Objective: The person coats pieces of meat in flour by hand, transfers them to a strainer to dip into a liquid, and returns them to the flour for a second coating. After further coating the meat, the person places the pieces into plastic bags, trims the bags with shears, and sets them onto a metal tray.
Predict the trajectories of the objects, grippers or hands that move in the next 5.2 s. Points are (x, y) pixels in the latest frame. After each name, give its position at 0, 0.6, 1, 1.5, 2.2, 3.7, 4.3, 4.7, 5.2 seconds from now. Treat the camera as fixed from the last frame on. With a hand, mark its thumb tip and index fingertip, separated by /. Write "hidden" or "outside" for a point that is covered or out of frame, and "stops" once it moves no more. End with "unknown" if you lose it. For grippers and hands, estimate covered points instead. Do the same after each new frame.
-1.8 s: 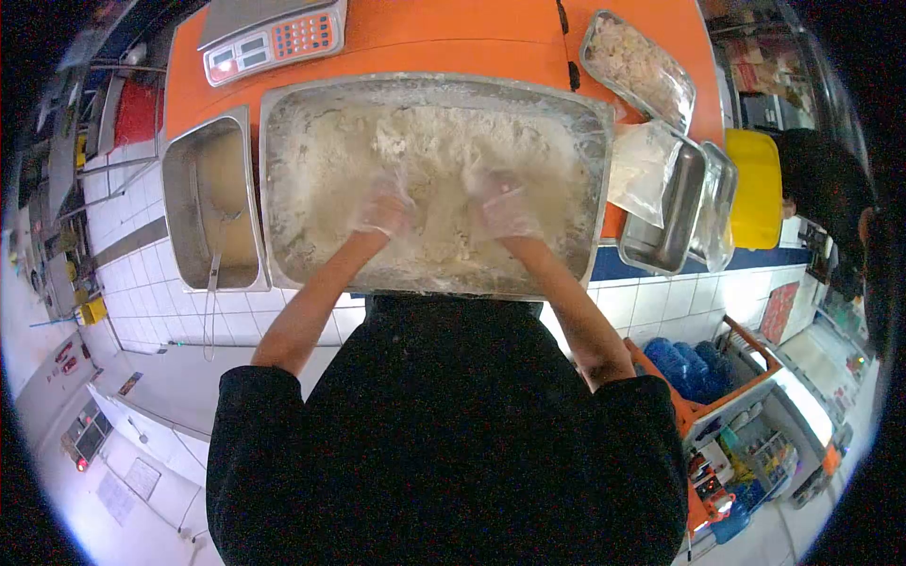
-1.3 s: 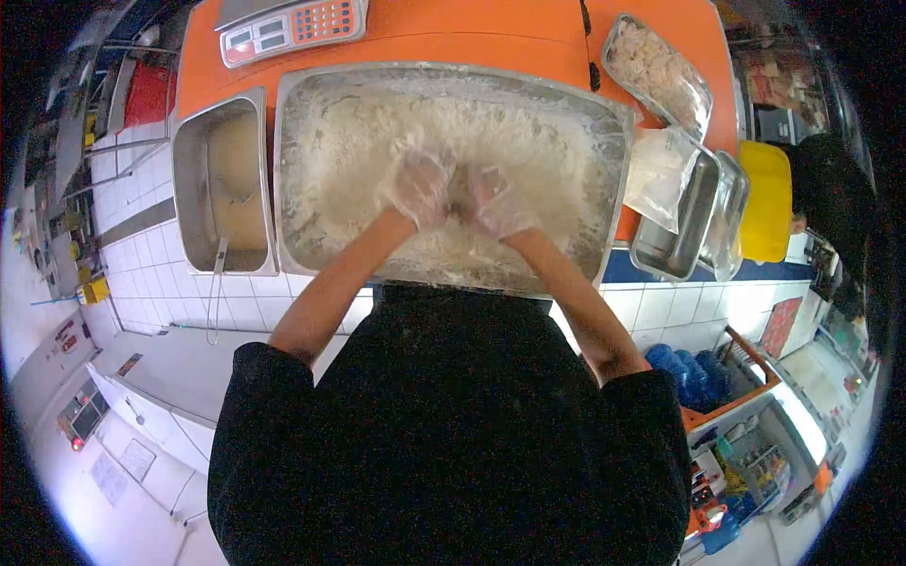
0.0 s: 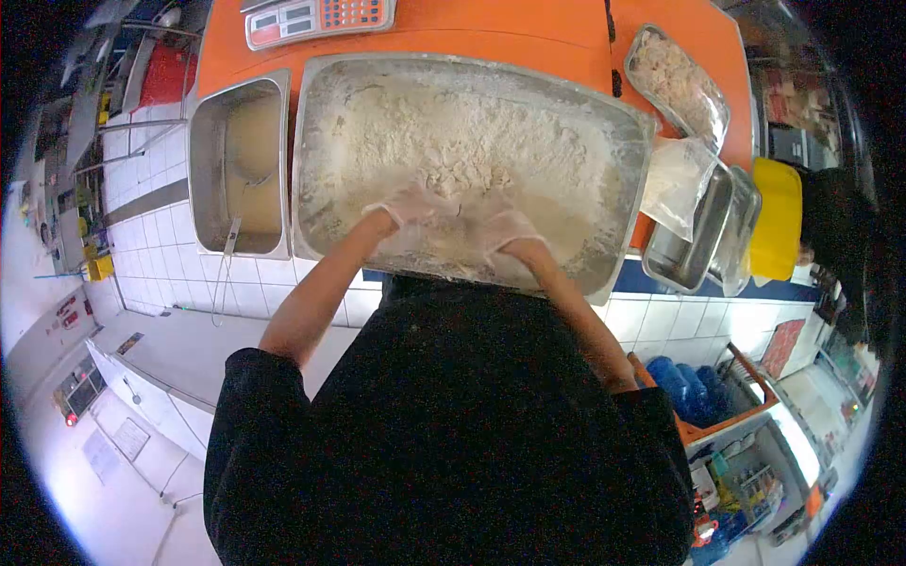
flour-coated meat pieces: (459, 191) (458, 179) (460, 195) (478, 178) (476, 205) (479, 215) (477, 199) stops
left hand: (454, 209)/(443, 194) (433, 197)/(443, 198) (424, 192)/(420, 174) (449, 155)/(459, 146) (435, 187)/(430, 158) (441, 202)/(446, 195) (466, 160)/(470, 140) (442, 202)/(447, 175) (491, 162)/(496, 138)
right hand: (473, 241)/(475, 216) (491, 224)/(483, 212) (518, 213)/(513, 191) (523, 200)/(525, 168) (545, 193)/(544, 174) (530, 226)/(523, 210) (504, 164)/(510, 145) (534, 227)/(534, 215) (526, 168)/(522, 147)

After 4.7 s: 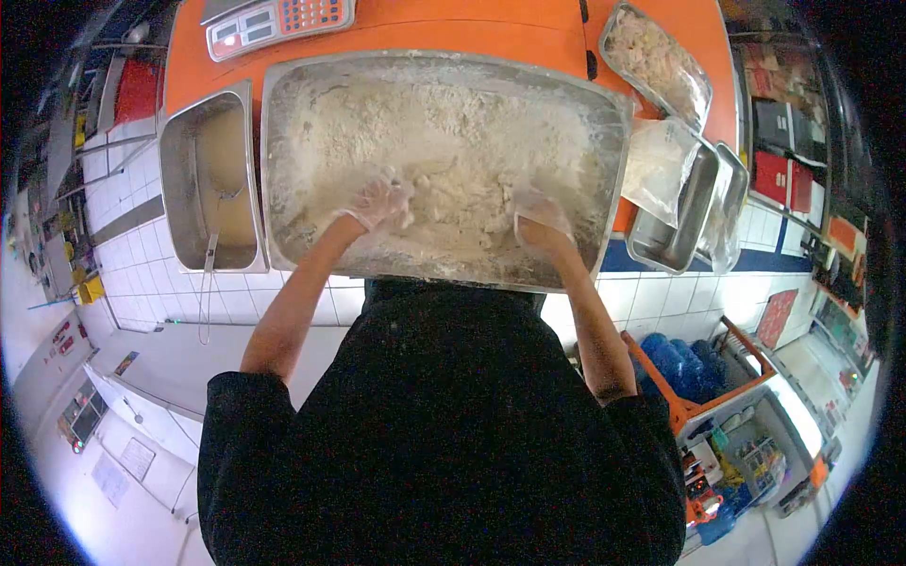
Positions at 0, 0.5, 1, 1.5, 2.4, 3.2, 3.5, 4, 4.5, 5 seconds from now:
flour-coated meat pieces: (453, 201) (458, 197) (453, 159) (442, 178) (444, 214) (447, 189) (447, 189) (441, 192) (444, 172) (446, 177)
left hand: (416, 199)/(420, 172) (463, 155)/(467, 129) (429, 112)/(430, 81) (438, 126)/(437, 105) (430, 187)/(443, 180) (413, 166)/(405, 131) (372, 140)/(367, 101) (416, 135)/(414, 108) (443, 131)/(434, 121) (401, 114)/(385, 95)
right hand: (512, 218)/(511, 206) (499, 159)/(494, 137) (435, 195)/(433, 168) (476, 175)/(480, 161) (483, 212)/(467, 183) (516, 160)/(529, 134) (547, 166)/(559, 121) (505, 145)/(505, 118) (469, 146)/(475, 124) (515, 126)/(516, 108)

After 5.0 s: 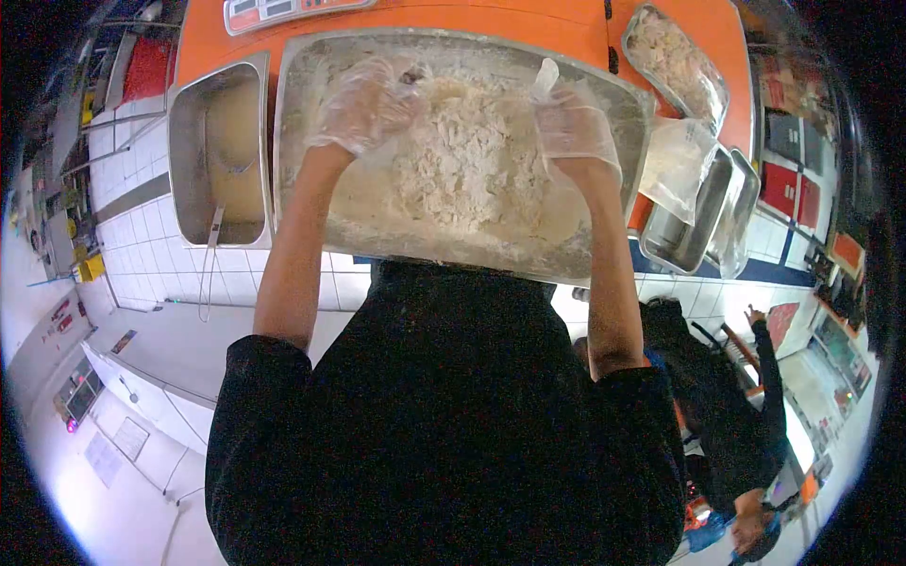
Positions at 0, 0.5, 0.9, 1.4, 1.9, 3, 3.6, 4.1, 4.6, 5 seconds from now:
flour-coated meat pieces: (467, 158) (465, 158) (473, 169) (473, 168) (474, 169) (470, 143) (469, 180) (467, 179) (465, 183) (470, 169)
left hand: (426, 91)/(409, 72) (407, 91)/(387, 92) (491, 116)/(487, 94) (456, 129)/(461, 107) (489, 104)/(483, 87) (451, 136)/(470, 130) (420, 164)/(429, 151) (466, 168)/(476, 159) (392, 174)/(392, 154) (492, 187)/(484, 156)
right hand: (540, 113)/(541, 95) (563, 124)/(575, 123) (516, 133)/(519, 122) (534, 148)/(520, 140) (506, 123)/(520, 102) (502, 191)/(495, 165) (524, 184)/(520, 171) (503, 180)/(493, 163) (548, 190)/(557, 179) (551, 190)/(559, 168)

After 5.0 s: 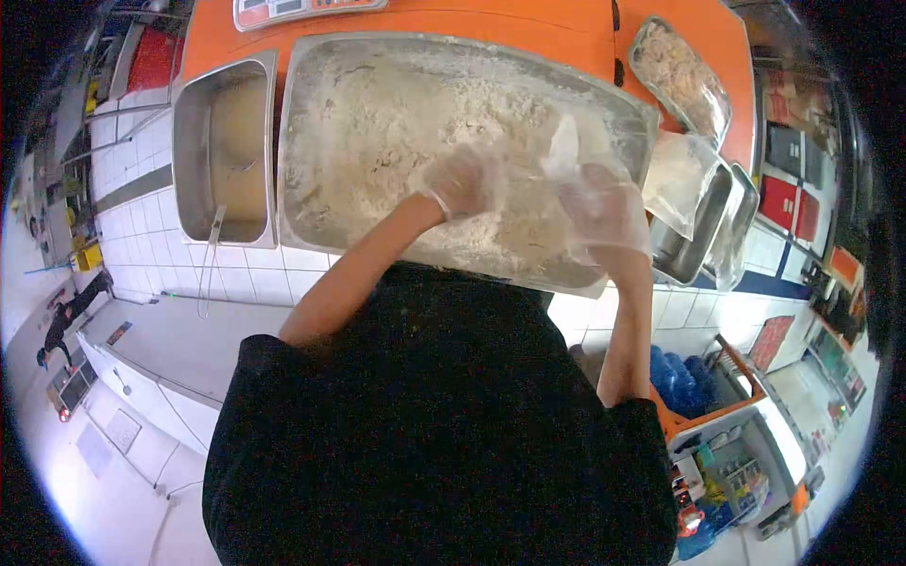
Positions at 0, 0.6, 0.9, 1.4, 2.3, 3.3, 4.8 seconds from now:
large steel flour pan: (463, 158) (463, 158) (463, 158) (463, 158) (463, 158) (467, 155) (483, 142)
flour-coated meat pieces: (474, 177) (478, 178) (477, 150) (485, 133) (485, 131) (497, 132) (523, 165)
left hand: (495, 195)/(488, 164) (430, 179)/(432, 152) (427, 185)/(422, 174) (460, 129)/(457, 121) (447, 131)/(453, 129) (366, 224)/(356, 203) (365, 66)/(362, 52)
right hand: (554, 200)/(562, 180) (528, 211)/(531, 196) (503, 223)/(500, 216) (530, 155)/(527, 132) (543, 169)/(541, 158) (562, 267)/(565, 258) (545, 304)/(548, 292)

